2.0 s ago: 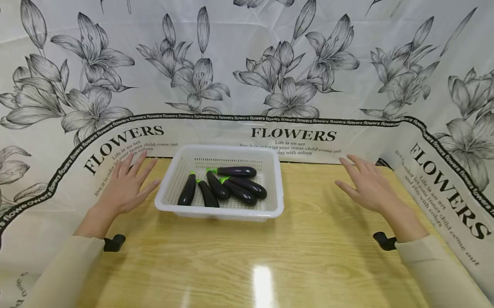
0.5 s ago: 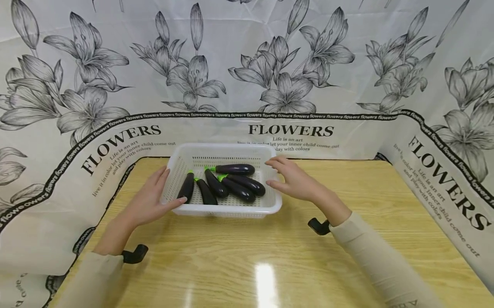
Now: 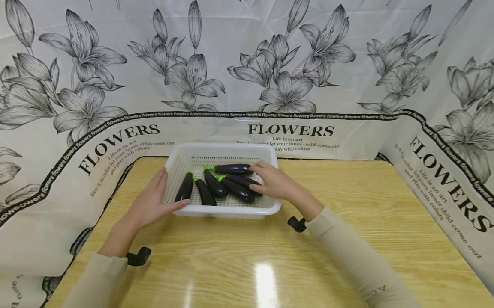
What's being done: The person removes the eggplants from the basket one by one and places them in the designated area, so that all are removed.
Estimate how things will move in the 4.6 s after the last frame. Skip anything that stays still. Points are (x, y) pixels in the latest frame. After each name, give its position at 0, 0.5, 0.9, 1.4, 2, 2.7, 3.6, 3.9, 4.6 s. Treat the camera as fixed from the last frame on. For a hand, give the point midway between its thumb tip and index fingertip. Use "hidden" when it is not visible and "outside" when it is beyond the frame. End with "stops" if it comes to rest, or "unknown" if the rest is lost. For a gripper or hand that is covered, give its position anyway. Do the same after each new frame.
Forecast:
dark purple eggplant: (244, 181) (242, 181) (242, 181) (241, 182) (240, 175) (249, 163) (276, 166) (285, 168) (299, 170)
right hand: (257, 177) (255, 185) (259, 187) (258, 189) (255, 182) (263, 171) (289, 168) (297, 169) (310, 170)

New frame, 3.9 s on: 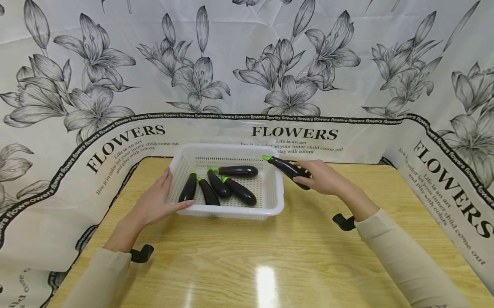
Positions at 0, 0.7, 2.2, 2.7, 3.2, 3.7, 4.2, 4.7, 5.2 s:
dark purple eggplant: (289, 169) (302, 172) (291, 182) stops
dark purple eggplant: (241, 192) (241, 192) (241, 192) (241, 192) (241, 192) (241, 192) (235, 188) (238, 189) (237, 183)
right hand: (300, 171) (313, 172) (304, 185) (307, 174) (292, 175) (259, 185) (242, 193) (249, 198) (253, 192)

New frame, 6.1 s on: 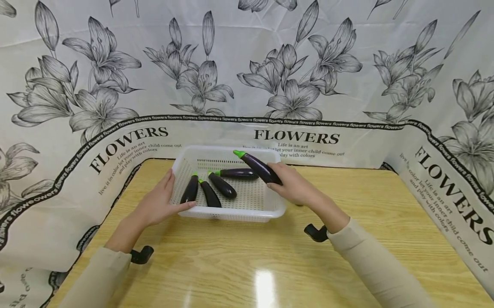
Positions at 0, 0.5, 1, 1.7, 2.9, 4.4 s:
dark purple eggplant: (260, 168) (279, 170) (300, 175) (309, 178) (308, 184) (309, 185)
right hand: (273, 175) (293, 177) (313, 181) (322, 189) (324, 186) (254, 188)

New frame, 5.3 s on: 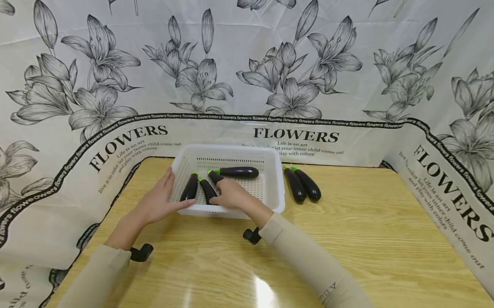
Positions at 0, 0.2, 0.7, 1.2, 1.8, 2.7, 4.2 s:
dark purple eggplant: (209, 192) (209, 192) (208, 188) (209, 184) (228, 175) (259, 172) (322, 174)
right hand: (221, 197) (220, 199) (218, 201) (221, 194) (240, 183) (271, 179) (333, 180)

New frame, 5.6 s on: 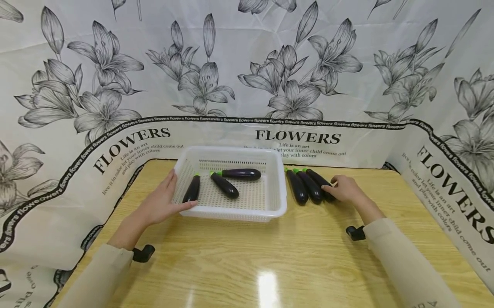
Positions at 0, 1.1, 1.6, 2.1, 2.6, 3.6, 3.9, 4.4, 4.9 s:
dark purple eggplant: (225, 186) (225, 186) (225, 186) (225, 186) (225, 186) (221, 180) (222, 184) (221, 188) (226, 173)
right hand: (334, 183) (321, 177) (297, 177) (266, 186) (237, 192) (234, 189) (236, 195) (238, 198) (243, 186)

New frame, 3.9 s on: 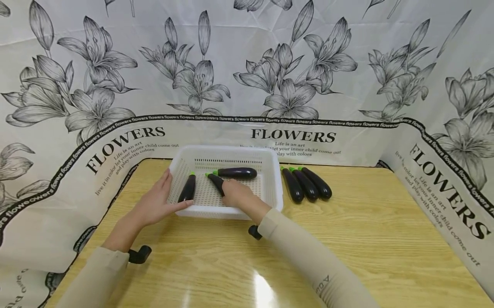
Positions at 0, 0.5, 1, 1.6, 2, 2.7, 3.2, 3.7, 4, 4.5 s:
dark purple eggplant: (218, 183) (217, 187) (222, 173) (250, 161) (268, 161) (300, 166) (319, 166) (329, 169) (330, 171) (329, 177)
right hand: (232, 194) (235, 198) (239, 185) (265, 170) (282, 169) (312, 173) (330, 174) (340, 177) (343, 179) (342, 183)

